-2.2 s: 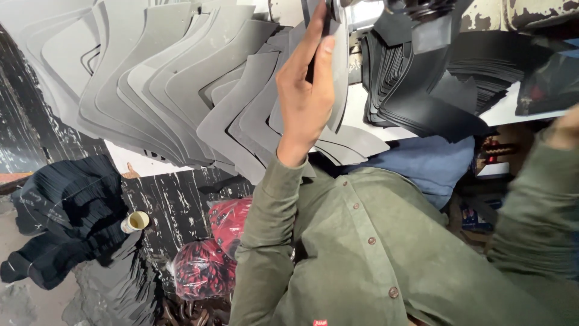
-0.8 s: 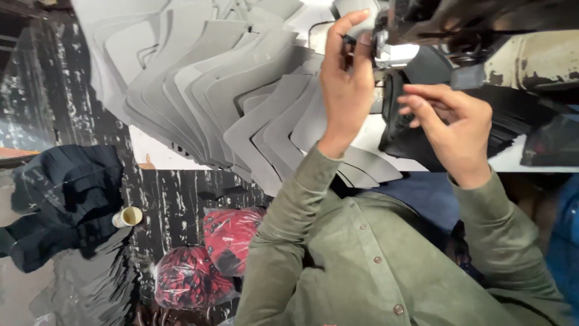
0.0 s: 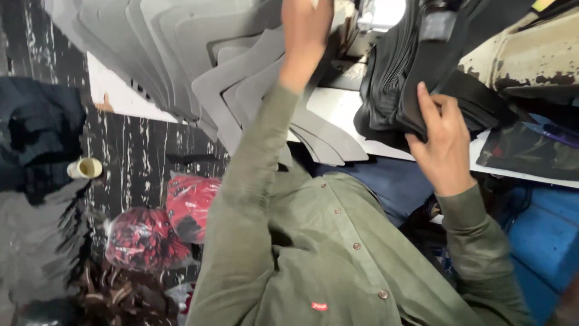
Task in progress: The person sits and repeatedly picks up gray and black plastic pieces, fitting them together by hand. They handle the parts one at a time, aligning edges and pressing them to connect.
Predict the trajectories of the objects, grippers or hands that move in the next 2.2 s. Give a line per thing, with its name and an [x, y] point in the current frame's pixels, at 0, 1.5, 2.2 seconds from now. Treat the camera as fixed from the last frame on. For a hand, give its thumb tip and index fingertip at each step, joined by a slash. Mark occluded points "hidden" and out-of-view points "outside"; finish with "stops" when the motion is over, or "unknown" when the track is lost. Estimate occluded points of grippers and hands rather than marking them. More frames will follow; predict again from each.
stack of black curved pieces: [421, 81] [402, 87] [395, 72]
right hand: [408, 138]/[420, 86] [411, 90]/[418, 55] [384, 112]/[383, 87]

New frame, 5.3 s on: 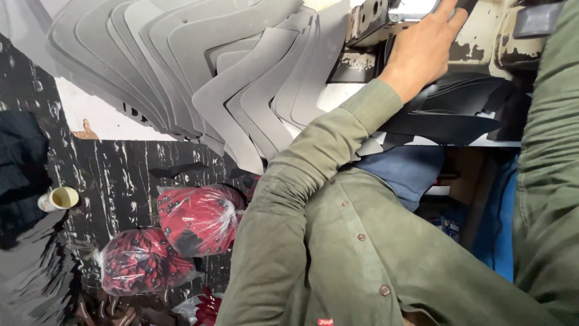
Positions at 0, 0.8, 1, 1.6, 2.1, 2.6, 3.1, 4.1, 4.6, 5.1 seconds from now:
gray curved piece: hidden hidden hidden [270, 88] [270, 93] [315, 109] [334, 128] [331, 103] [339, 101] [359, 66]
black curved piece: hidden hidden hidden [413, 78] [417, 90] [311, 161] [311, 161] [329, 28] [332, 25] hidden
left hand: [433, 45]/[451, 17] [434, 108]/[439, 68] [390, 120]/[375, 105] [306, 104]/[285, 89] [258, 104]/[248, 86] [300, 124]/[301, 116] [333, 79]/[352, 63] [360, 27]/[357, 3] [361, 19]/outside [362, 83]/[353, 47]

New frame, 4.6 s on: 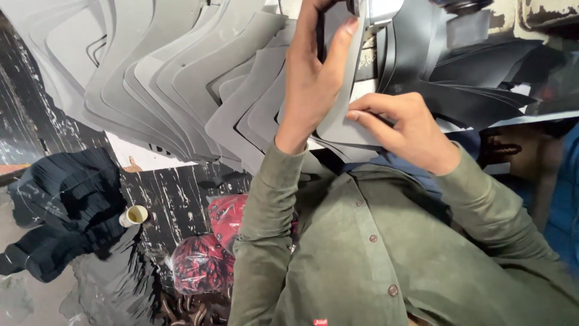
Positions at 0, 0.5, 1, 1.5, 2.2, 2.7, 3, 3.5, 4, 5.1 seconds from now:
gray curved piece: [340, 113] [353, 78] [380, 45] [358, 57] [350, 45] [363, 12] hidden hidden hidden hidden
gray curved piece: hidden hidden hidden hidden hidden hidden hidden [294, 108] [278, 114] [353, 120]
black curved piece: hidden hidden hidden hidden hidden hidden [424, 78] [411, 81] [406, 82] [328, 91]
left hand: [350, 30]/[343, 8] [358, 95]/[343, 60] [357, 46]/[344, 16] [343, 18]/outside [346, 59]/[342, 25] [347, 6]/outside [335, 17]/[340, 25] [286, 106]/[280, 105] [270, 105]/[260, 97] [351, 74]/[351, 41]
right hand: [357, 118]/[352, 113] [389, 68]/[391, 65] [426, 39]/[424, 30] [370, 69]/[365, 66] [373, 63]/[367, 65] [396, 40]/[389, 33] [422, 85]/[445, 73] [427, 86]/[429, 85] [419, 95]/[419, 91] [345, 160]/[344, 155]

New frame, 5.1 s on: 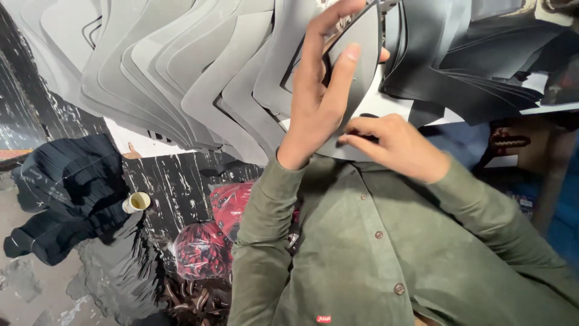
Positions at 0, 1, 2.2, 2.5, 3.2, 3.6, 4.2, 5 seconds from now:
gray curved piece: [355, 100] [342, 95] [368, 17] [360, 28] [353, 11] outside hidden hidden
black curved piece: [327, 68] [323, 16] hidden hidden hidden hidden hidden hidden
gray curved piece: hidden hidden hidden hidden hidden hidden [291, 77] [313, 94]
black curved piece: hidden hidden hidden hidden hidden hidden [454, 45] [329, 97]
left hand: [351, 46]/[352, 8] [357, 1]/outside outside outside [352, 21]/outside outside [300, 90]/[276, 78] [289, 109]/[284, 99]
right hand: [346, 143]/[345, 139] [358, 100]/[355, 96] [383, 32]/[387, 25] [373, 38]/[372, 37] [378, 19]/[374, 23] [400, 5]/[392, 5] [470, 61]/[482, 54] [337, 113]/[333, 113]

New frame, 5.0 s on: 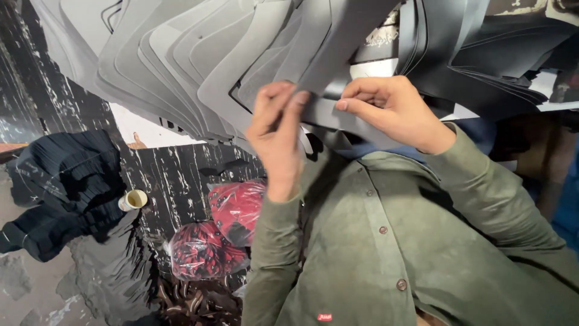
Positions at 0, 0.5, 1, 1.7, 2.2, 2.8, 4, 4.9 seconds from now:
gray curved piece: [321, 86] [329, 84] [358, 107] [369, 68] [351, 79] [372, 67] [376, 28] outside
black curved piece: [337, 89] [314, 120] [342, 139] [342, 35] outside [350, 7] hidden hidden
left hand: [298, 100]/[293, 89] [312, 98]/[312, 91] [343, 46]/[374, 38] [366, 28]/outside outside outside outside outside
right hand: [344, 105]/[340, 106] [338, 107]/[337, 107] [380, 145]/[372, 135] [352, 124]/[353, 123] [361, 100]/[357, 98] [392, 65]/[387, 62] [390, 37]/[386, 36] outside

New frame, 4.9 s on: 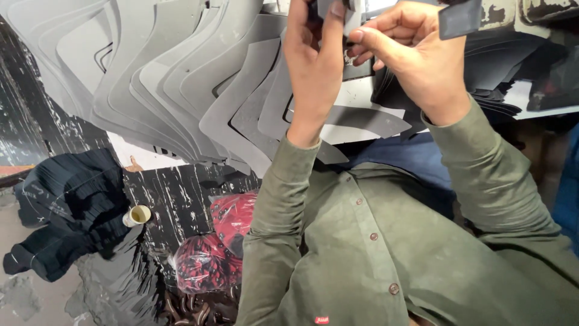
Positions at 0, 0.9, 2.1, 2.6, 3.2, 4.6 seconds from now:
gray curved piece: hidden [308, 85] [352, 105] [329, 111] [346, 113] [346, 59]
black curved piece: hidden [434, 62] [324, 74] [311, 46] [320, 48] hidden
left hand: [340, 9]/[335, 2] [315, 101]/[300, 94] [344, 69]/[340, 32] [336, 32]/[332, 14] [348, 36]/[338, 9] [329, 23]/outside
right hand: [361, 32]/[362, 33] [444, 75]/[458, 76] [340, 154]/[340, 150] [334, 139]/[334, 137] [363, 116]/[359, 110] [361, 65]/[355, 64]

